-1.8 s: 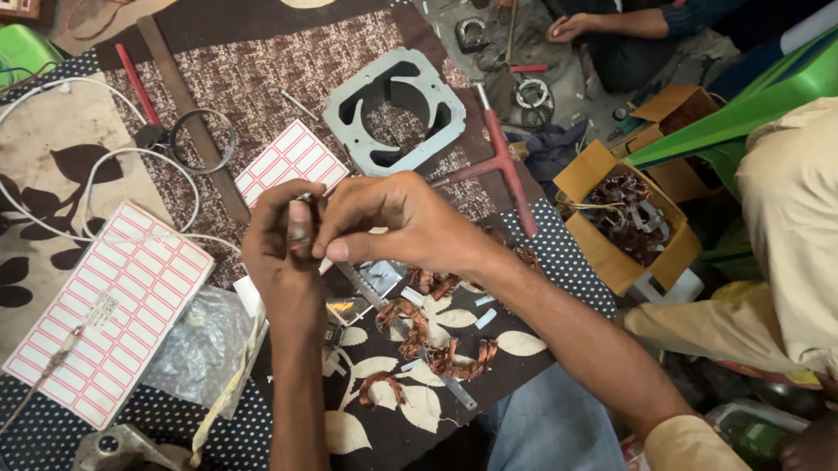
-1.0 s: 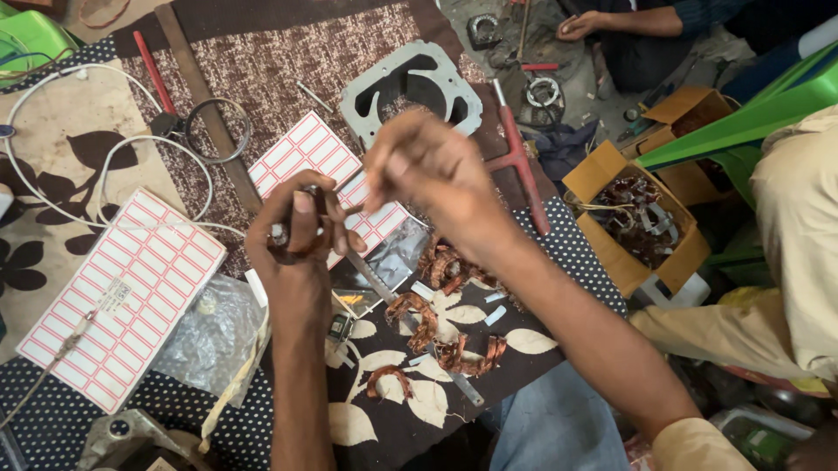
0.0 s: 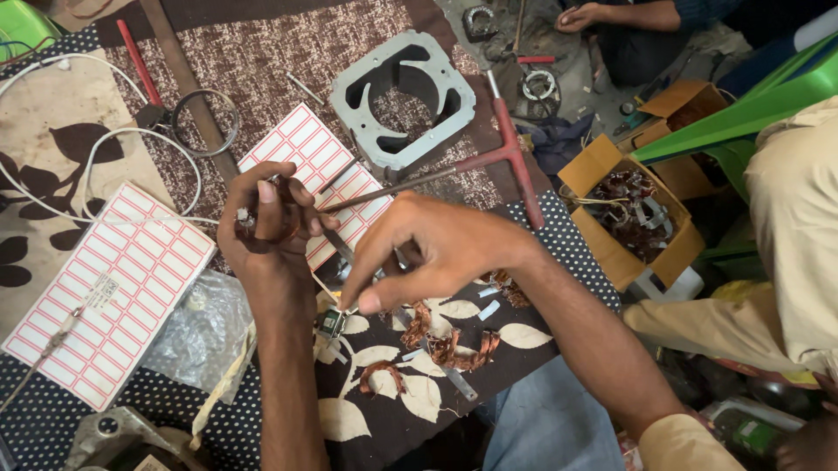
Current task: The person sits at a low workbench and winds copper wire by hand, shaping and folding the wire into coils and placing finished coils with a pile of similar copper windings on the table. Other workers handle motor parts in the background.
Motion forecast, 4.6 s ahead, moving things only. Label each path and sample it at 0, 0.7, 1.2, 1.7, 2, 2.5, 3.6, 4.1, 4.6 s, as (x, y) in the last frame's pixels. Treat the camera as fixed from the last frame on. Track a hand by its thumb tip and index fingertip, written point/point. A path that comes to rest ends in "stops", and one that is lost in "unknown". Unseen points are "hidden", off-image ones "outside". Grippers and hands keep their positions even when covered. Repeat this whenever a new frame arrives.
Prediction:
copper wire coil: (268, 217) (306, 235) (294, 235) (278, 238) (266, 216) (289, 241) (205, 270) (210, 294) (209, 295)
left hand: (262, 181)/(286, 169) (319, 197)/(327, 180) (293, 184)/(319, 181) (295, 194)/(324, 187) (212, 227)/(291, 155) (248, 225)/(312, 195) (138, 240)/(233, 259) (151, 257)/(272, 257) (148, 258)/(249, 233)
right hand: (369, 312)/(346, 305) (337, 242)/(312, 206) (332, 247)/(311, 234) (322, 259)/(307, 261) (322, 213)/(316, 219) (321, 244)/(312, 246) (314, 273)/(318, 270) (338, 198)/(341, 190) (232, 288)/(228, 246)

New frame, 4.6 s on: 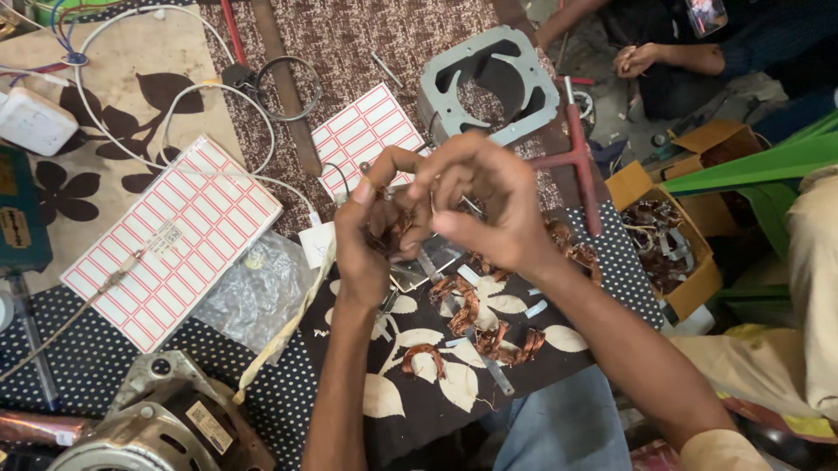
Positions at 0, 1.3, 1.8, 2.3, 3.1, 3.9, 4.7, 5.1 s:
copper wire coil: (390, 225) (419, 203) (434, 191) (480, 193) (463, 197) (485, 206) (459, 208) (400, 215)
left hand: (358, 178)/(425, 174) (379, 159)/(464, 156) (402, 163)/(445, 152) (529, 207)/(466, 139) (489, 176)/(443, 136) (518, 166)/(470, 169) (480, 166)/(460, 203) (426, 168)/(402, 218)
right hand: (431, 216)/(427, 178) (505, 156)/(493, 179) (456, 200)/(461, 168) (486, 197)/(487, 160) (480, 206)/(475, 175) (502, 188)/(516, 163) (474, 206)/(492, 186) (551, 133)/(583, 145)

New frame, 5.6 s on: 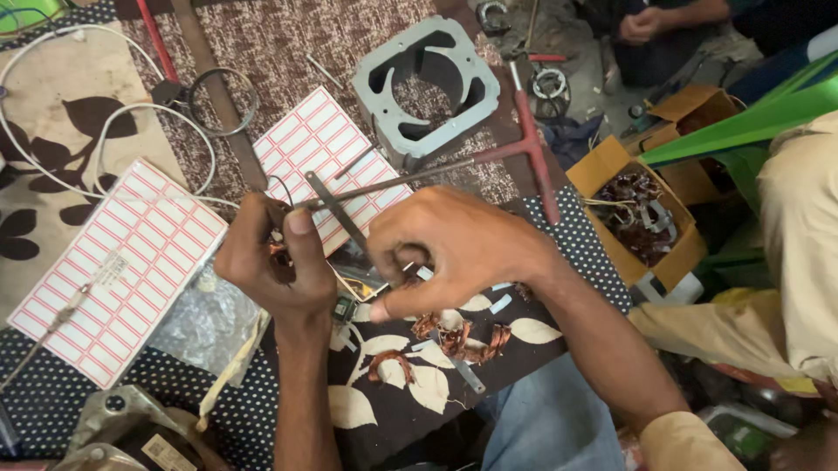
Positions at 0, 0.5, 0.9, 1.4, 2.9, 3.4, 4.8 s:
copper wire coil: (279, 245) (290, 242) (275, 239) (249, 255) (261, 251) (250, 256) (248, 255)
left hand: (296, 204)/(289, 233) (308, 201)/(301, 231) (291, 204)/(298, 230) (246, 214)/(279, 234) (263, 212)/(295, 236) (248, 215)/(281, 236) (249, 214)/(282, 233)
right hand: (383, 317)/(412, 281) (403, 292)/(408, 281) (369, 243)/(376, 228) (375, 249)/(368, 235) (374, 262)/(384, 233) (378, 251)/(382, 228) (387, 312)/(370, 307)

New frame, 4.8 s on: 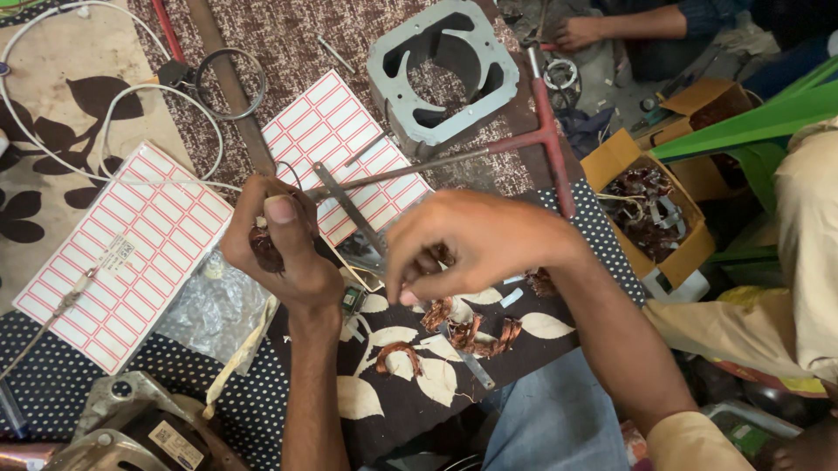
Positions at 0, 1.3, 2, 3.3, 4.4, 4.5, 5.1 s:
copper wire coil: (268, 242) (345, 208) (396, 206) (560, 173) (523, 169) (523, 169) (516, 179)
left hand: (272, 198)/(302, 219) (247, 201)/(356, 170) (392, 188)/(383, 155) (521, 161)/(485, 168) (472, 165)/(449, 184) (471, 166)/(449, 184) (465, 177)/(446, 192)
right hand: (412, 305)/(394, 300) (382, 197)/(378, 222) (441, 158)/(443, 153) (646, 152)/(640, 142) (648, 163)/(623, 148) (654, 163)/(623, 152) (651, 167)/(607, 152)

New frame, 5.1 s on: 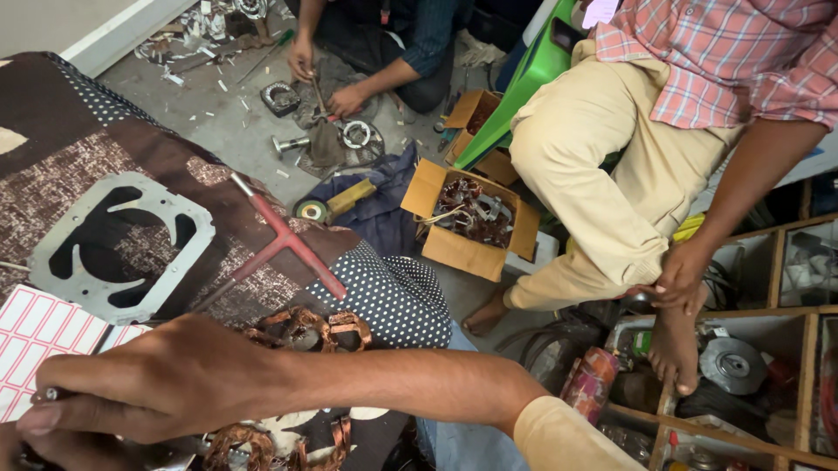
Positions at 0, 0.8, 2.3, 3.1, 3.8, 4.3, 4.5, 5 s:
copper wire coil: (59, 425) (66, 436) outside outside outside outside outside outside
left hand: (62, 415)/(71, 426) (69, 421)/(79, 427) outside outside outside outside outside outside
right hand: (60, 425)/(71, 397) (49, 405)/(57, 400) outside outside outside outside outside outside

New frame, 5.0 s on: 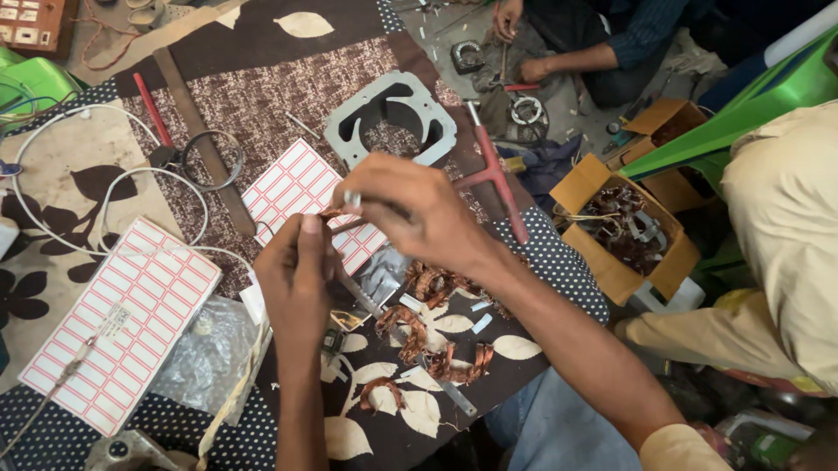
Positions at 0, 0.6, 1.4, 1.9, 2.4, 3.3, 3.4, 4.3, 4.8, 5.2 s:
copper wire coil: (338, 217) (355, 202) (351, 214) (346, 194) (342, 207) (283, 224) (278, 221) (282, 246) (269, 250) (260, 261)
left hand: (311, 217)/(330, 247) (338, 234)/(333, 226) (351, 245)/(334, 236) (339, 228)/(320, 211) (344, 233)/(326, 229) (249, 241)/(304, 259) (247, 241)/(297, 260) (263, 249)/(270, 252) (251, 247)/(259, 252) (241, 254)/(263, 270)
right hand: (361, 209)/(342, 194) (351, 209)/(326, 179) (379, 167)/(333, 207) (372, 166)/(313, 185) (366, 164)/(329, 211) (313, 190)/(280, 198) (308, 195)/(279, 178) (301, 233)/(300, 238) (275, 243)/(286, 242) (260, 264)/(271, 251)

